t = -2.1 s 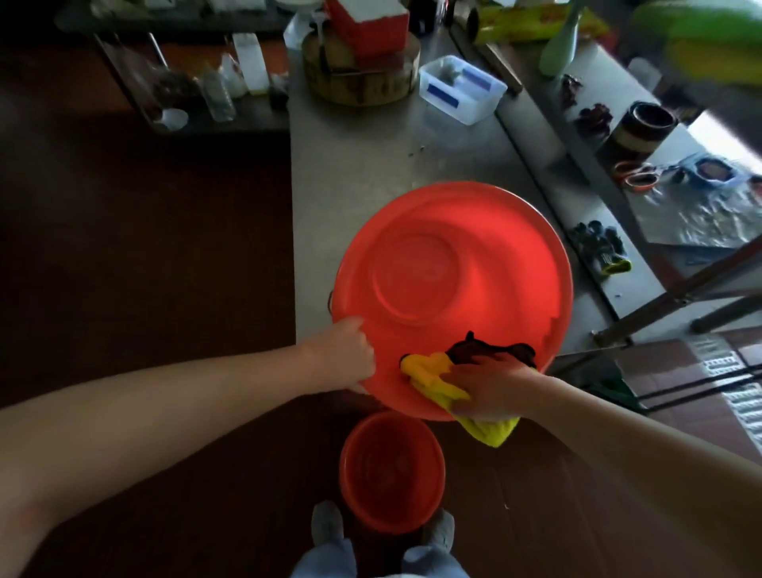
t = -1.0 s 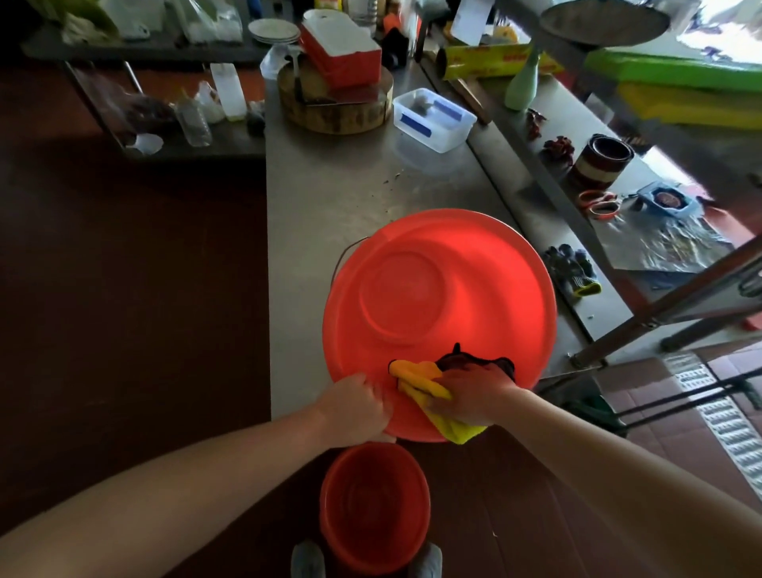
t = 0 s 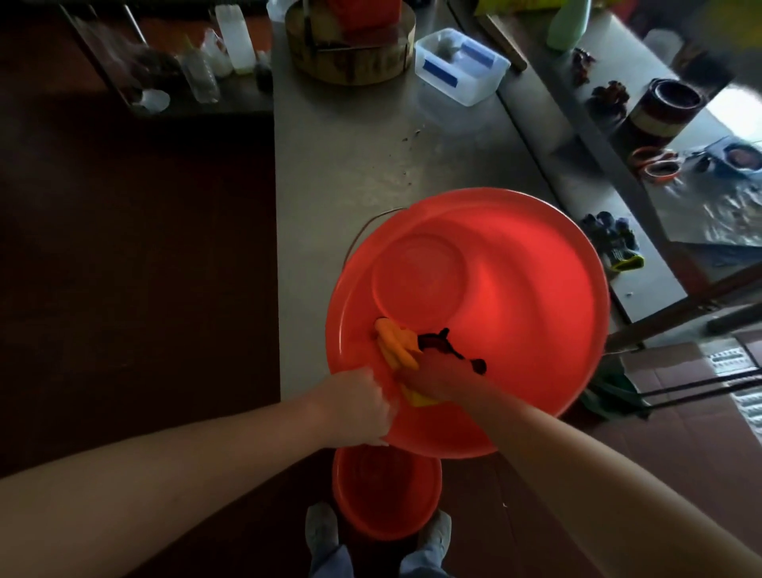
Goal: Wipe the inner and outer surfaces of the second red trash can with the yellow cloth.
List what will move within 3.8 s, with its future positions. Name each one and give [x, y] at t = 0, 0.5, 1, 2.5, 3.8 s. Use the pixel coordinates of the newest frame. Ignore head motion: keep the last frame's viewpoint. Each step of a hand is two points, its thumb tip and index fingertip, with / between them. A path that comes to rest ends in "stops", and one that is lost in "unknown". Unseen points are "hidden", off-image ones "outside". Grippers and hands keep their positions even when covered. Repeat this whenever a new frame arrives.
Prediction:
red plastic bucket with wire handle: [462, 316] [460, 314] [461, 307] [483, 334] [476, 340]
yellow cloth with dark backing: [420, 359] [473, 344] [444, 359] [452, 407] [457, 380]
left hand: [387, 443]/[372, 406] [392, 428]/[387, 386] [400, 442]/[362, 393] [408, 451]/[401, 409] [375, 433]/[375, 420]
right hand: [390, 367]/[402, 352] [464, 371]/[468, 357] [425, 381]/[429, 366] [432, 432]/[435, 398] [434, 411]/[434, 377]

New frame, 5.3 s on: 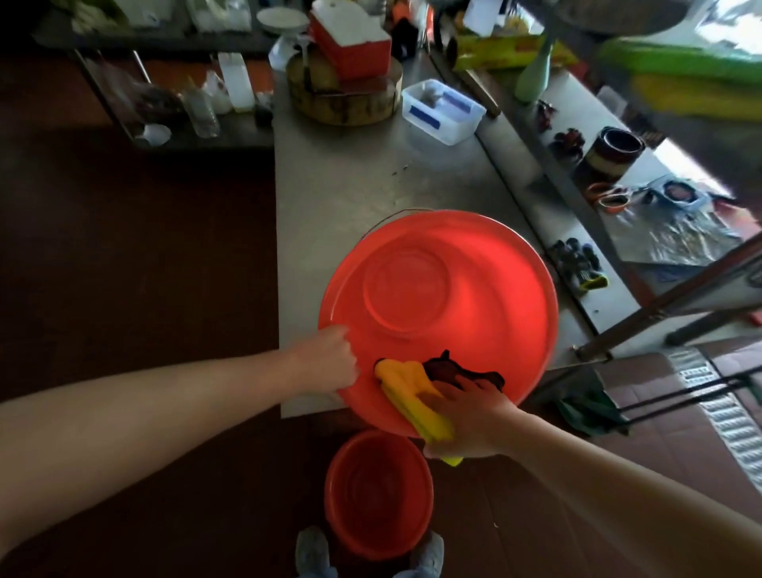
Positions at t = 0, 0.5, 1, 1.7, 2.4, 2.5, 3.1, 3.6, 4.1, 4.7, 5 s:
red plastic bucket with wire handle: [435, 317] [411, 295] [423, 289] [437, 295] [439, 318] [439, 314] [434, 311] [431, 308] [443, 312] [446, 327] [434, 316]
yellow cloth with dark backing: [429, 397] [419, 372] [429, 365] [421, 359] [430, 338] [408, 349] [467, 314] [415, 372] [446, 384] [420, 341] [422, 353]
left hand: [343, 372]/[339, 368] [322, 358]/[327, 344] [352, 368]/[347, 362] [352, 377]/[353, 374] [361, 407]/[349, 378] [363, 409]/[352, 380] [381, 407]/[372, 376] [378, 414]/[361, 387] [372, 422]/[356, 393] [353, 403]/[346, 396] [355, 413]/[340, 403]
right hand: [425, 451]/[418, 392] [440, 426]/[416, 378] [447, 415]/[425, 367] [395, 370]/[406, 354] [411, 353]/[417, 333] [385, 358]/[397, 344] [462, 340]/[460, 329] [406, 389]/[402, 362] [428, 408]/[428, 379] [402, 359]/[406, 339] [403, 373]/[409, 356]

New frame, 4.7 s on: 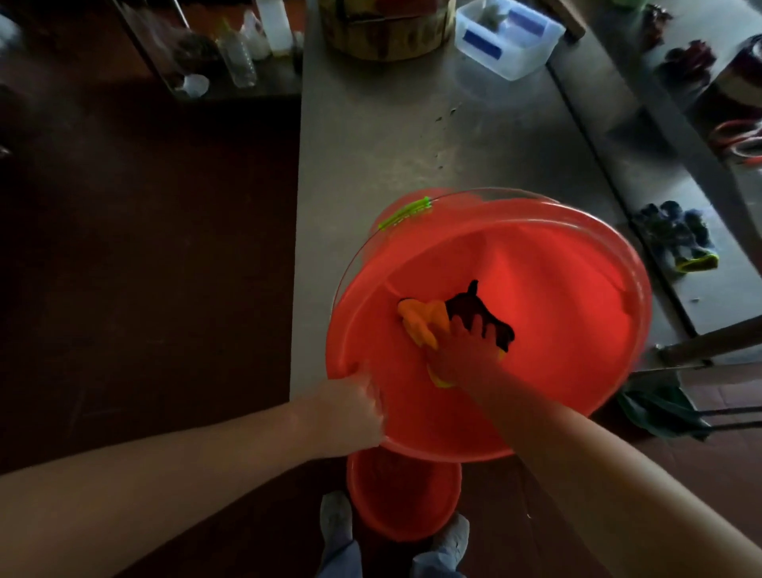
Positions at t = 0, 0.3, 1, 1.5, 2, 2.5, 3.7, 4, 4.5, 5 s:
red plastic bucket with wire handle: [482, 322] [468, 308] [471, 305] [441, 285] [442, 268] [410, 250] [410, 269] [406, 268] [415, 264] [416, 264]
yellow cloth with dark backing: [451, 330] [451, 346] [466, 333] [466, 327] [508, 342] [498, 276] [423, 269] [398, 311] [407, 302] [395, 293]
left hand: [359, 408]/[351, 399] [360, 421]/[341, 409] [372, 433]/[357, 390] [370, 428]/[350, 379] [380, 381]/[359, 351] [400, 372]/[364, 341] [355, 200]/[376, 159] [342, 200]/[373, 171] [343, 205]/[372, 188] [337, 204]/[359, 204]
right hand: [427, 352]/[435, 326] [427, 370]/[436, 348] [451, 356]/[456, 327] [456, 357]/[464, 342] [508, 366]/[491, 347] [482, 272]/[472, 271] [409, 270]/[412, 259] [383, 323]/[400, 302] [392, 312]/[392, 280] [374, 295]/[385, 270]

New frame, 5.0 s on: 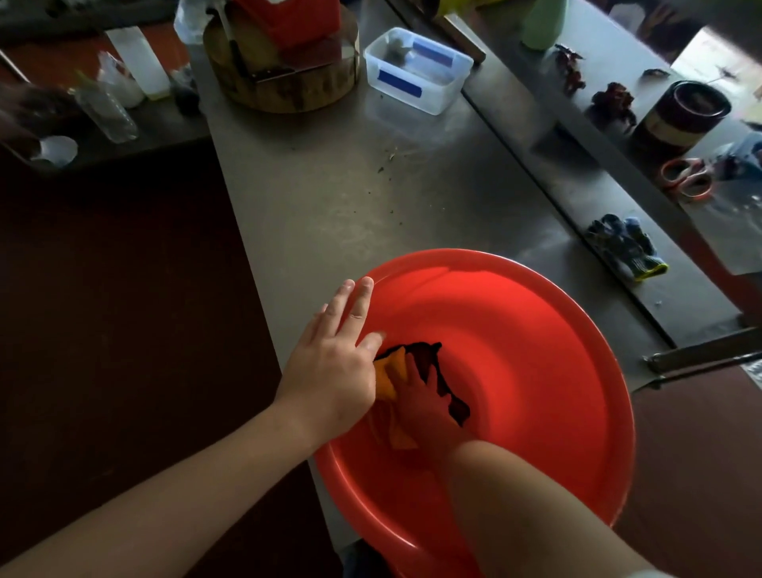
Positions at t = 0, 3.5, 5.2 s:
yellow cloth with dark backing: [412, 389] [402, 435] hidden
left hand: [359, 355]/[375, 338] [376, 359]/[374, 367] [382, 357]/[379, 365]
right hand: [391, 398]/[391, 364] [386, 445]/[381, 438] unknown

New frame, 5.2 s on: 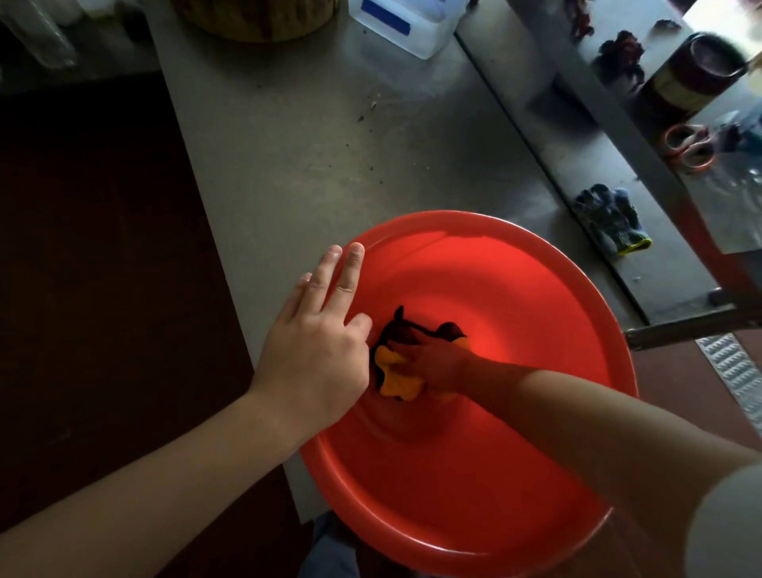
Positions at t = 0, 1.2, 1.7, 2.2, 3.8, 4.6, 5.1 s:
red plastic bucket with wire handle: [464, 391] [469, 398] [474, 399] [478, 400] [484, 405] [473, 398] [484, 413]
yellow cloth with dark backing: hidden hidden hidden [411, 350] [401, 374] [466, 366] [539, 365]
left hand: [354, 333]/[350, 341] [365, 331]/[359, 345] [366, 329]/[361, 346] [366, 335]/[357, 354] [369, 338]/[358, 355] [372, 333]/[365, 339] [393, 330]/[407, 302]

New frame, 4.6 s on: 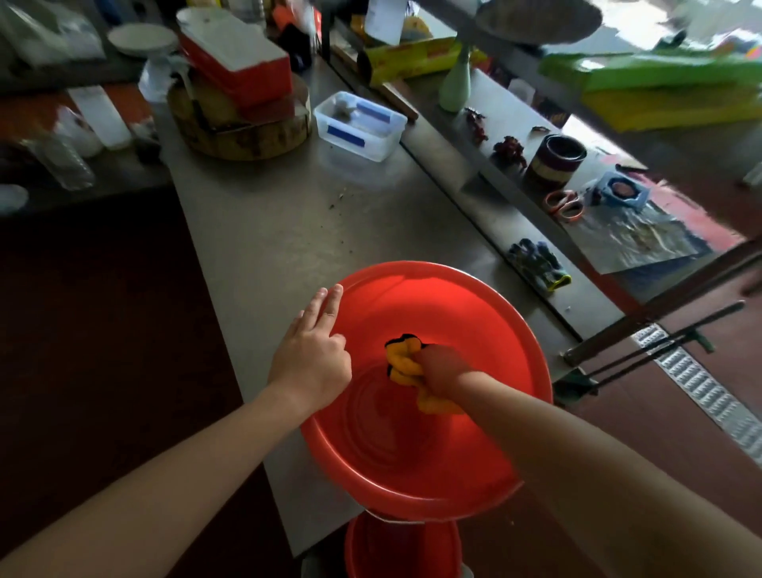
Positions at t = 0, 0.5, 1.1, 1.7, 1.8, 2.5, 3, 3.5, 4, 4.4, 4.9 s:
red plastic bucket with wire handle: [423, 391] [426, 394] [460, 461] [435, 462] [430, 472] [407, 441] [423, 463] [431, 454] [459, 495] [450, 519] [447, 534]
yellow cloth with dark backing: [419, 372] [460, 351] [539, 389] [580, 394] [561, 395] [552, 423] [541, 422] [543, 423] [553, 380] [511, 409] [492, 464]
left hand: [341, 346]/[337, 355] [350, 332]/[361, 316] [495, 517]/[471, 460] [390, 521]/[390, 489] [365, 539]/[366, 512] [369, 511]/[352, 453] [506, 534]/[468, 476] [383, 530]/[378, 485] [435, 394]/[409, 370] [404, 387]/[387, 385] [429, 483]/[400, 386]
right hand: [405, 373]/[418, 367] [464, 364]/[453, 354] [547, 420]/[527, 374] [582, 421]/[565, 362] [567, 422]/[547, 367] [560, 451]/[539, 397] [557, 449]/[528, 401] [556, 442]/[532, 407] [559, 412]/[539, 352] [514, 434]/[493, 381] [502, 486]/[472, 439]

